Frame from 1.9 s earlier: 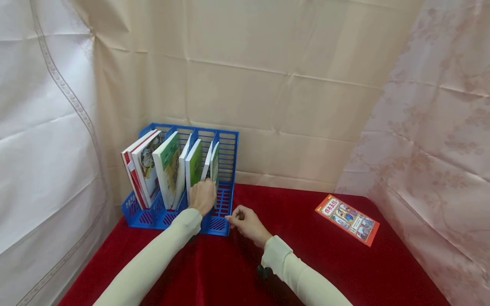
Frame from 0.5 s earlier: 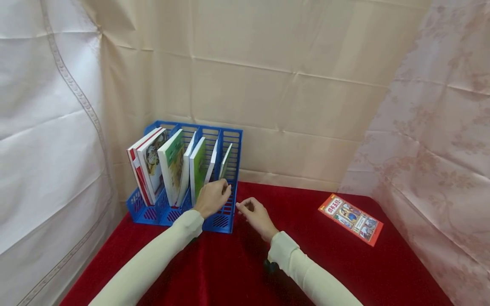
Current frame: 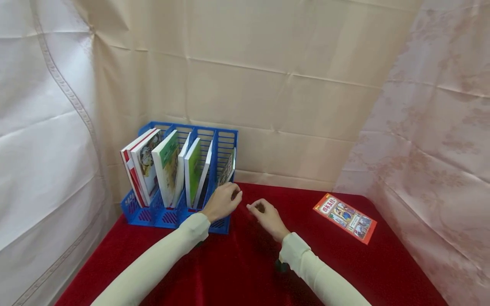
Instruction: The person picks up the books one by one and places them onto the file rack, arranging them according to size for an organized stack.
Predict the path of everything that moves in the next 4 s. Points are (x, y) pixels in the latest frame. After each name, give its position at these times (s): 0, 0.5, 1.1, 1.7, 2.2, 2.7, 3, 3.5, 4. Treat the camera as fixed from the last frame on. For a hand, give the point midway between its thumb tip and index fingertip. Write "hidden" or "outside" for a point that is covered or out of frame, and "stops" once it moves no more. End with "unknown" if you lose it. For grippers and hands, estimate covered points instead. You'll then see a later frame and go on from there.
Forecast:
left hand: (242, 194) (255, 199) (270, 209) (283, 221) (292, 232) (294, 238) (293, 239) (287, 239) (287, 241)
right hand: (250, 206) (268, 208) (291, 211) (314, 214) (335, 215) (355, 228) (360, 234) unknown

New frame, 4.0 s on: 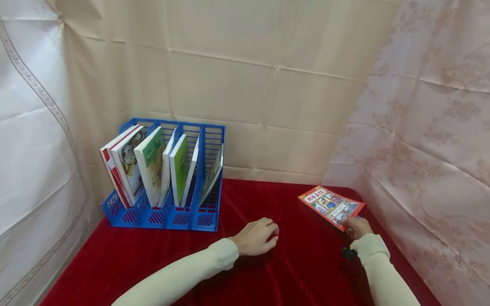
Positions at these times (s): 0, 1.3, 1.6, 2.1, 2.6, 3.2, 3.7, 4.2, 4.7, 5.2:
orange-red illustrated book: (331, 207) (310, 200) (282, 205) (272, 211) (280, 201) (281, 198) (275, 188) (246, 172) (234, 169) (219, 162)
left hand: (277, 237) (276, 230) (279, 217) (277, 214) (274, 207) (277, 215) (266, 205) (241, 192) (227, 189) (214, 186)
right hand: (344, 224) (320, 218) (300, 230) (288, 237) (300, 216) (303, 212) (289, 214) (270, 217) (259, 218) (239, 218)

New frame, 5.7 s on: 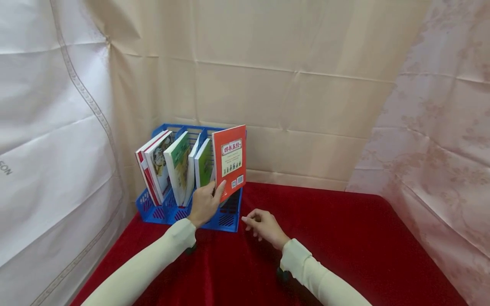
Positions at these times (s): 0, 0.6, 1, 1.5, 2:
orange-red illustrated book: (230, 162) (217, 164) (221, 167) (224, 164) hidden
left hand: (225, 185) (214, 187) (216, 189) (222, 187) unknown

